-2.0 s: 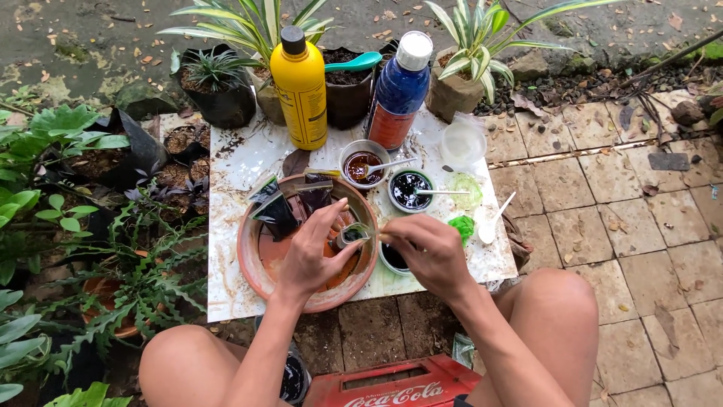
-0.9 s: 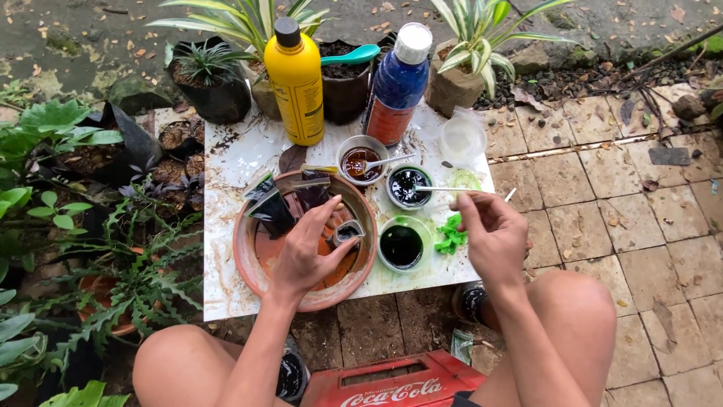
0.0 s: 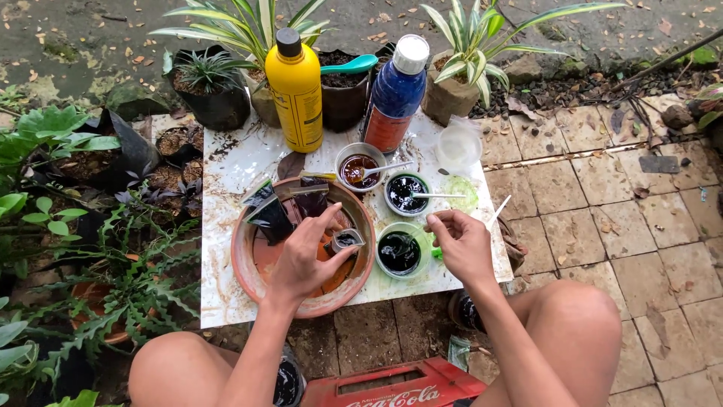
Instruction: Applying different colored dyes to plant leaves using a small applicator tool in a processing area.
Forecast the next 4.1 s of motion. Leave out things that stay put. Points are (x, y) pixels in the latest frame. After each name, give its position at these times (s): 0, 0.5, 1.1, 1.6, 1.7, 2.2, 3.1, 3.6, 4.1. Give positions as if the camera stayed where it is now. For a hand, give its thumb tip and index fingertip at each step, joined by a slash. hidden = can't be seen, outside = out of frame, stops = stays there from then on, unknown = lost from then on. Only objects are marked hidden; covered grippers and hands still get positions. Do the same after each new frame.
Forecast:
clear plastic spoon: (418, 237) (425, 230) (385, 216) (387, 229) (400, 223) (400, 237) (394, 240) (393, 239) hidden
right hand: (429, 218)/(427, 220) (451, 207)/(447, 210) (412, 199)/(409, 201) (404, 227)/(400, 223) (419, 226)/(414, 222) (405, 231)/(404, 231) (397, 233)/(396, 232) stops

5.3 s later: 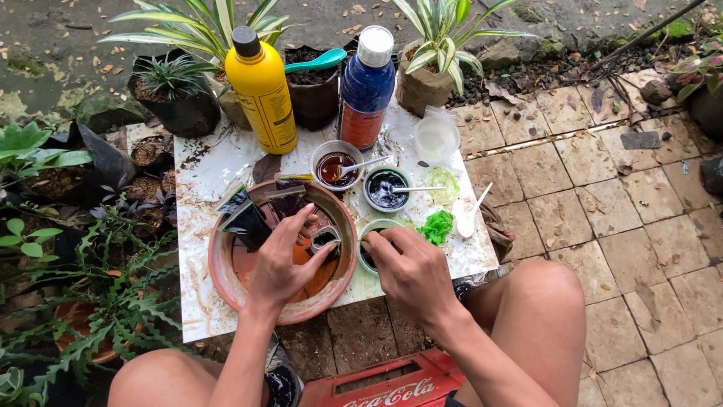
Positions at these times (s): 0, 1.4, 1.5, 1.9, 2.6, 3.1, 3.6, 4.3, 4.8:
clear plastic spoon: hidden (401, 226) (403, 223) (372, 214) (355, 225) (378, 238) (409, 223) (400, 234) (399, 233)
right hand: (372, 245)/(367, 244) (426, 202)/(422, 205) (428, 201)/(424, 204) (399, 194)/(396, 196) (367, 235)/(361, 234) (395, 233)/(388, 231) (431, 205)/(429, 206) (407, 214)/(405, 215) (408, 214)/(424, 211)

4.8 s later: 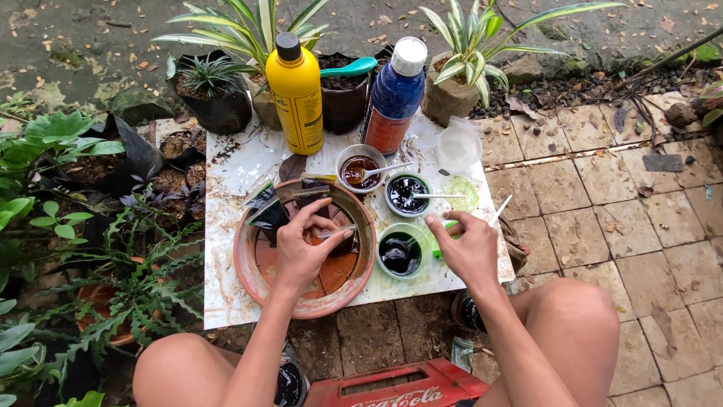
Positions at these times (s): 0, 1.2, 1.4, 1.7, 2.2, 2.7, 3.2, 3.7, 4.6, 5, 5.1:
left hand: (348, 233)/(331, 200) (337, 237)/(334, 208) stops
right hand: (429, 220)/(443, 219) (357, 230)/(357, 227) (356, 232)/(357, 229) (349, 239)/(352, 233) (372, 220)/(369, 209) (437, 197)/(399, 206) (431, 198)/(389, 217) (429, 198)/(390, 217) (442, 188)/(402, 205) (484, 178)/(439, 188) (485, 177)/(440, 188)

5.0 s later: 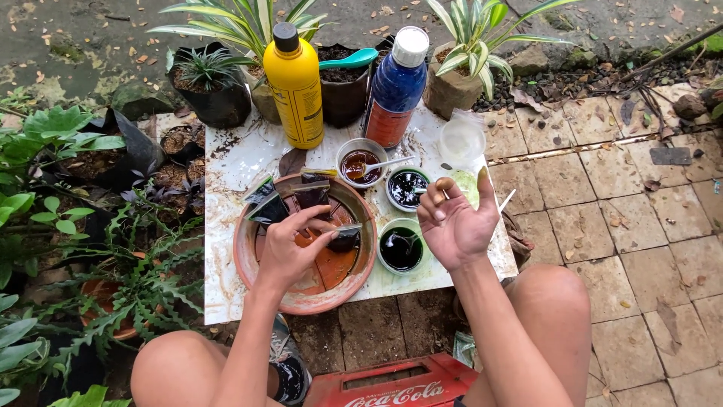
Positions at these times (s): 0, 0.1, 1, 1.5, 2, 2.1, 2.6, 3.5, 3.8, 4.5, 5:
clear plastic spoon: (416, 241) (416, 241) hidden hidden hidden hidden hidden (418, 235) (416, 237) (422, 227) (420, 234)
left hand: (334, 234)/(332, 207) (333, 234)/(332, 207) (336, 234)/(334, 209) (336, 234)/(334, 210) (341, 239)/(331, 207) stops
right hand: (487, 172)/(441, 183) (489, 172)/(442, 182) (390, 215)/(384, 209) (366, 235)/(364, 225) (365, 232)/(361, 223) (363, 234)/(359, 222) (367, 228)/(367, 214) (427, 222)/(435, 226) (420, 224)/(425, 220) (439, 211)/(439, 209) (431, 213)/(431, 215)

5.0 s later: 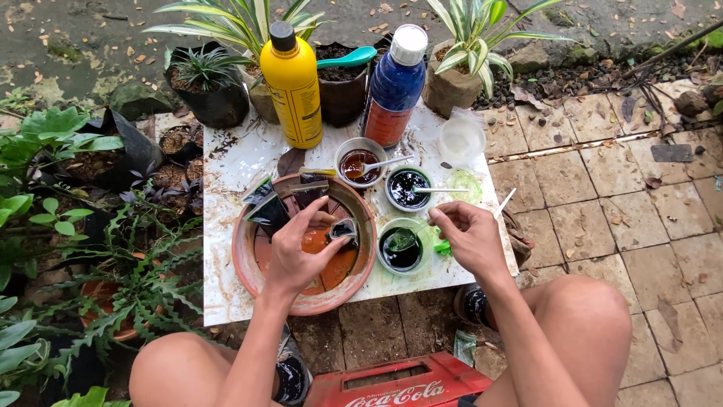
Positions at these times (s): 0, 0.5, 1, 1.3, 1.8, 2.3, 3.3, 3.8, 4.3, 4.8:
clear plastic spoon: (419, 233) (422, 229) (409, 210) (388, 208) (391, 210) (433, 206) (419, 234) (421, 230) (420, 221) (367, 218)
right hand: (430, 212)/(431, 214) (440, 208)/(438, 210) (434, 192)/(433, 195) (407, 192)/(407, 194) (411, 201)/(408, 197) (459, 190)/(457, 194) (426, 217)/(427, 218) (437, 210)/(436, 212) (441, 196)/(439, 198) (380, 208)/(380, 205)

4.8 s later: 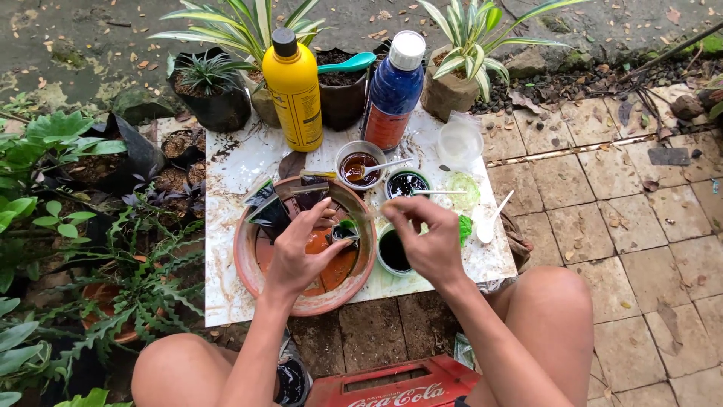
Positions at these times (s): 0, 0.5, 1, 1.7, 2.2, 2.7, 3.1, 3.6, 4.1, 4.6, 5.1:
clear plastic spoon: (367, 219) (412, 205) (419, 228) (418, 234) (423, 228) (407, 212) (372, 215) (414, 204) (418, 236) hidden hidden
right hand: (381, 210)/(381, 207) (436, 189)/(433, 190) (436, 208)/(434, 210) (428, 218)/(430, 219) (445, 207)/(443, 211) (432, 195)/(431, 199) (387, 206)/(387, 204) (436, 191)/(435, 191) (429, 228)/(435, 224) (383, 232)/(387, 216) (353, 239)/(354, 235)

